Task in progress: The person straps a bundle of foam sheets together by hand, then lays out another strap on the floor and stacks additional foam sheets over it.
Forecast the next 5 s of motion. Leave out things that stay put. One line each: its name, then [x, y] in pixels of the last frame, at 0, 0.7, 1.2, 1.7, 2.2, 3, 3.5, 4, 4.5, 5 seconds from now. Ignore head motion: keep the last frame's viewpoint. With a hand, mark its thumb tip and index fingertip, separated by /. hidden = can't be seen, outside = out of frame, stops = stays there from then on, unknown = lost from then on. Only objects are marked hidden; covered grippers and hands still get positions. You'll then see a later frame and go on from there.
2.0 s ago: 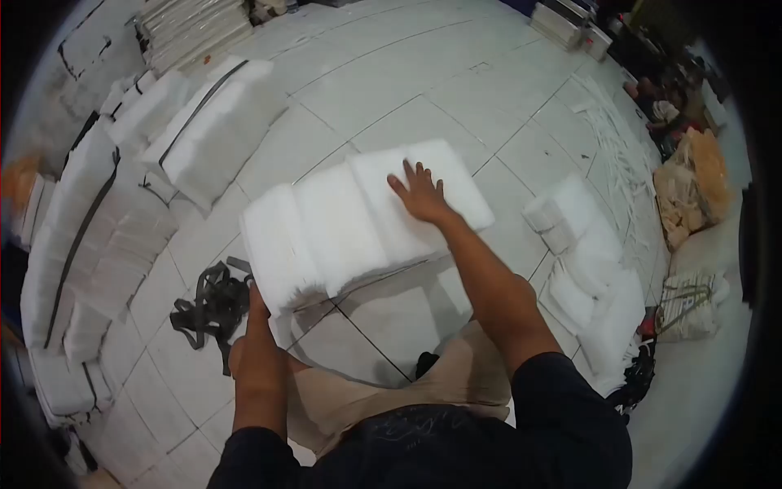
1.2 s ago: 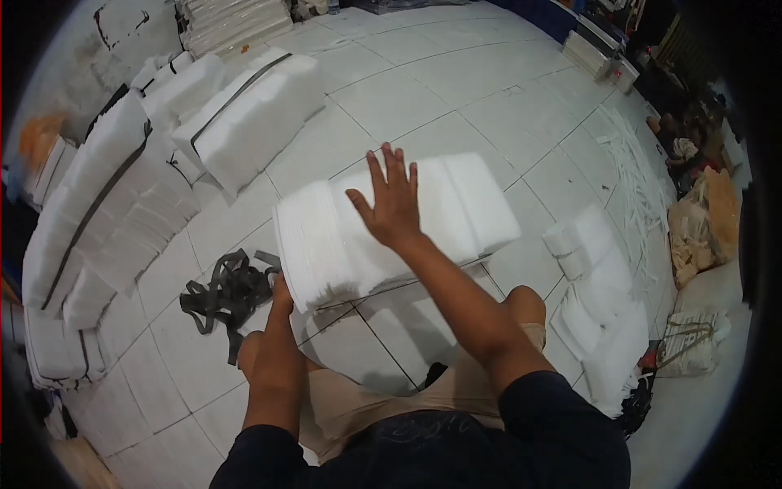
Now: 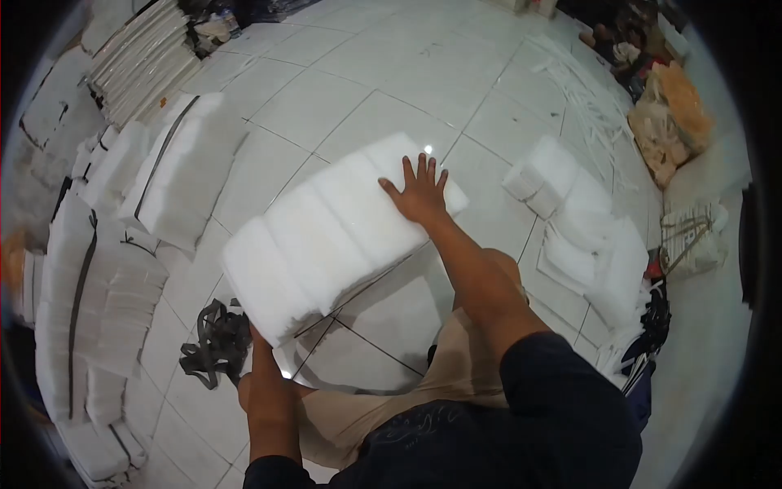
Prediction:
large bundle of white foam sheets: [340, 235] [309, 199] [333, 194] [323, 220] [309, 246] [318, 308] [309, 321] [300, 315] [287, 315] [284, 344]
gray tying strap: hidden [318, 215] [326, 222] [318, 232] [303, 287] [295, 355] [296, 362] [295, 333] [274, 251] [290, 315]
left hand: [264, 304]/[267, 297] [168, 216]/[167, 214] [315, 147]/[302, 154] [298, 173]/[296, 172] [286, 225]/[266, 228] [300, 263]/[304, 265] [295, 277]/[304, 270] [280, 271]/[288, 265] [266, 289]/[253, 288] [268, 375]/[258, 376]
right hand: [385, 168]/[410, 140] [464, 186]/[442, 198] [363, 362]/[372, 359] [295, 191]/[292, 108] [259, 176]/[253, 167] [283, 193]/[279, 145] [334, 253]/[331, 237] [318, 251]/[312, 235] [293, 221]/[311, 212] [333, 235]/[356, 226]

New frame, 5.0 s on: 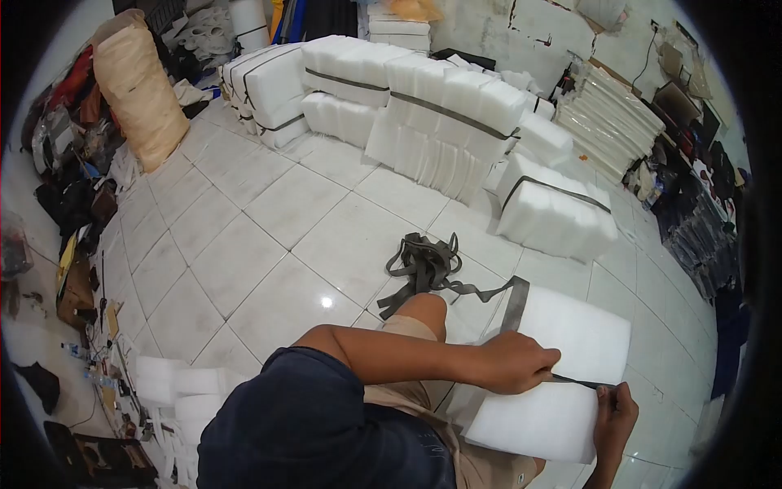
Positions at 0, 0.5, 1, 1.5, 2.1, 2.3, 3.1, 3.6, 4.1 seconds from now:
large bundle of white foam sheets: [550, 377] [544, 402] [552, 383] [557, 382] [562, 385] [559, 387] [558, 382] [548, 388] [575, 373]
gray tying strap: [574, 381] [524, 394] [513, 375] [492, 380] [503, 377] [500, 379] [539, 372] [526, 374] [560, 368]
long gray strap: [423, 265] [423, 265] [423, 265] [423, 265] [423, 265] [423, 265] [423, 265] [423, 265] [441, 264]
left hand: [548, 375]/[540, 366] [595, 398]/[588, 401] [603, 370]/[596, 367] [594, 372]/[591, 364] [605, 374]/[601, 370] [608, 372]/[601, 373] [562, 363]/[555, 355] [573, 374]/[569, 364] [474, 269]/[463, 269]
right hand: [605, 392]/[611, 403] [578, 401]/[588, 402] [610, 361]/[610, 354] [601, 376]/[605, 368] [609, 383]/[613, 389] [620, 382]/[625, 385] [605, 405]/[611, 413] [576, 382]/[576, 396] [595, 386]/[606, 382]

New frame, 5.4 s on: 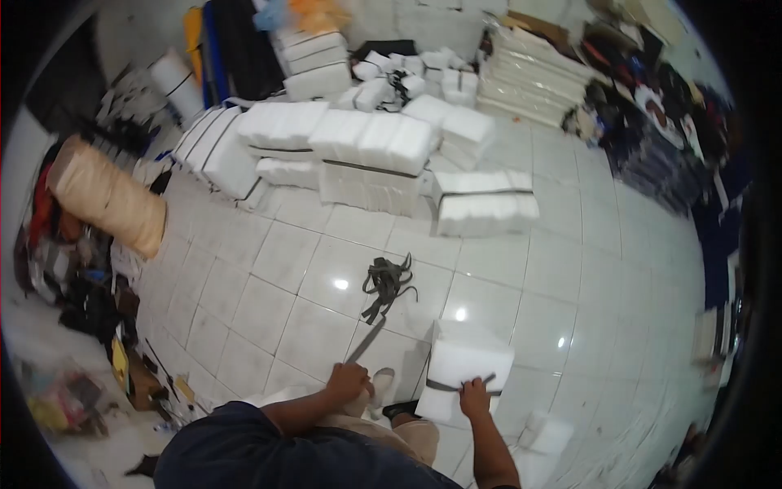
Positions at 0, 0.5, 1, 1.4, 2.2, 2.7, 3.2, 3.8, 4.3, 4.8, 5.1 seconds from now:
large bundle of white foam sheets: [467, 373] [470, 392] [469, 257] [424, 97] [233, 64] [215, 111] stops
gray tying strap: [450, 388] [477, 371] [498, 175] [425, 50] outside [217, 136] stops
long gray strap: [367, 340] [295, 309] [258, 262] [244, 249] [195, 222] [191, 221] [217, 196] [221, 159] [259, 276] [402, 234] [399, 263]
left hand: [366, 377]/[363, 375] [258, 312]/[257, 319] [229, 248]/[231, 255] [218, 245]/[220, 254] [189, 217]/[193, 224] [188, 220]/[192, 227] [200, 196]/[201, 203] [224, 156]/[234, 158] [290, 124]/[295, 126] [333, 171]/[345, 166] [373, 185]/[379, 179]
right hand: [459, 390]/[467, 387] [470, 383]/[482, 387] [441, 179]/[461, 194] [356, 8]/[374, 11] [182, 25]/[191, 19] [168, 190]/[172, 186] [240, 187]/[251, 188] [213, 172]/[219, 177] [224, 479]/[218, 457] [381, 340]/[376, 334] [407, 414]/[401, 411]

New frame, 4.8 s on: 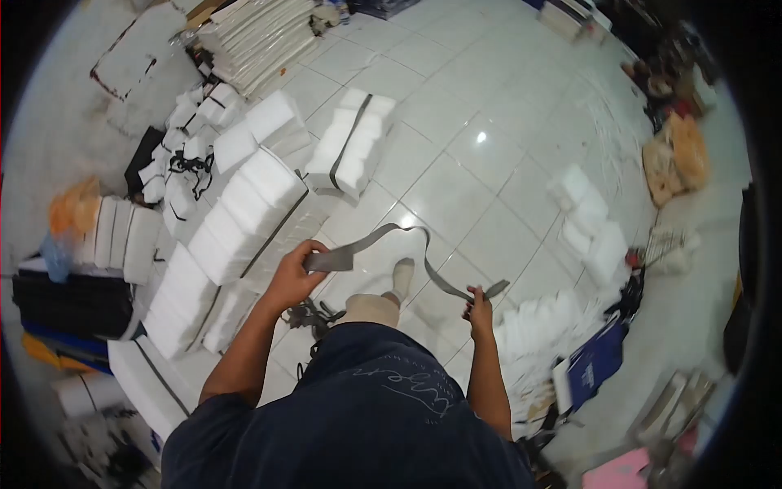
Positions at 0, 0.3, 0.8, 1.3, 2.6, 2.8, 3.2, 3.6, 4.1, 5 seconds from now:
long gray strap: [409, 229] [413, 246] [439, 179] [427, 82] [390, 66] [390, 66] [433, 76] [448, 68] [428, 73] outside
left hand: [324, 269]/[320, 254] [327, 235]/[320, 226] [367, 215]/[361, 218] [406, 139]/[386, 148] [400, 52]/[404, 62] [413, 62]/[419, 70] [511, 79]/[515, 93] [521, 35]/[519, 49] outside [366, 0]/[365, 6]
right hand: [480, 288]/[468, 292] [538, 288]/[532, 293] [557, 191]/[555, 200] [465, 31]/[468, 39] [397, 3]/[399, 4] [379, 6]/[382, 7] [348, 19]/[349, 19] [334, 31]/[334, 32] [291, 42]/[292, 42] outside/[325, 4]

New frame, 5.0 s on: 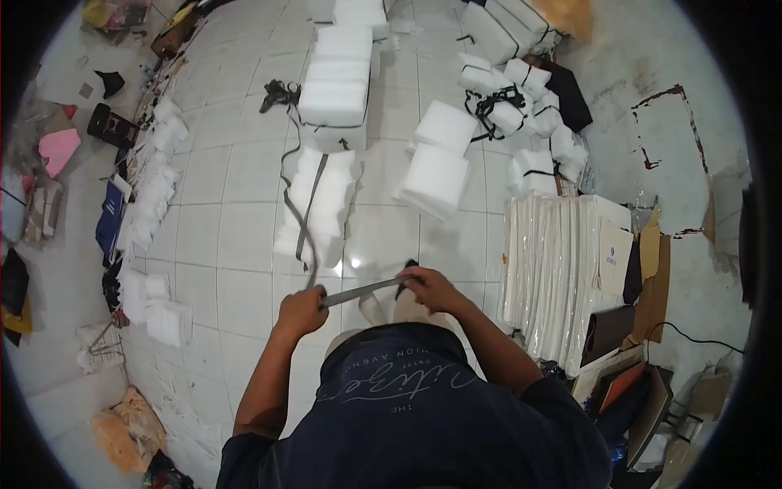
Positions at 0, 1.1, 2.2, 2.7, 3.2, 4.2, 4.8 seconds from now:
long gray strap: [336, 297] [400, 281] [356, 249] stops
stack of white foam sheets: [434, 181] [434, 181] [434, 181] [433, 181] [424, 180] [434, 224] [427, 222]
left hand: [326, 311]/[323, 300] [403, 278]/[398, 274] [410, 187]/[401, 186] [439, 193]/[432, 177] [421, 189]/[414, 175] [427, 238]/[432, 226] [389, 226]/[384, 232]
right hand: [407, 284]/[404, 284] [465, 270]/[463, 273] [461, 195]/[456, 205] [455, 192]/[440, 196] [450, 190]/[437, 193] [456, 213]/[442, 218] [458, 204]/[445, 206]

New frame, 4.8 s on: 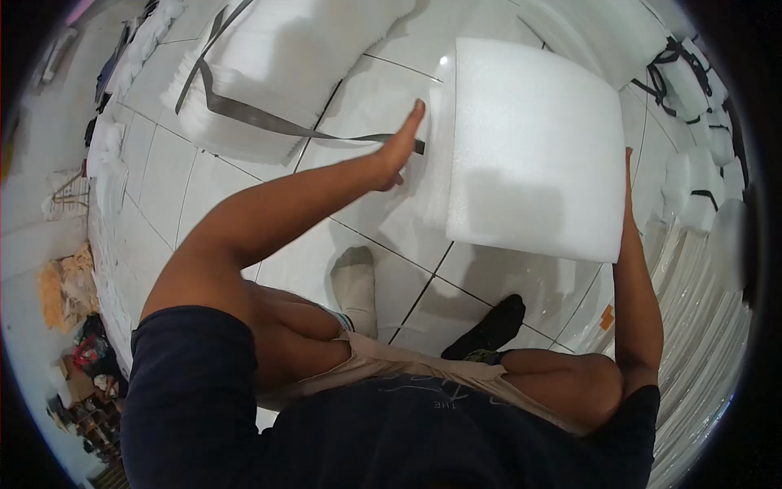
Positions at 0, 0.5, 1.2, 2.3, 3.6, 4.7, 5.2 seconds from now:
stack of white foam sheets: [528, 153] [503, 145] [510, 154] stops
stack of white foam sheets: [593, 31] [593, 31] [593, 31] [601, 38] [599, 22] [638, 85] [632, 81]
left hand: [421, 102]/[412, 126] [455, 142]/[472, 155] outside [642, 34]/[621, 14] [620, 6]/outside [608, 24]/[591, 26] [628, 26]/[613, 35]
right hand: [628, 148]/[586, 141] [609, 143]/[560, 135] [576, 215]/[581, 209] [642, 83]/[610, 74] [641, 67]/[610, 60] [711, 140]/[686, 126] [692, 136]/[665, 127]

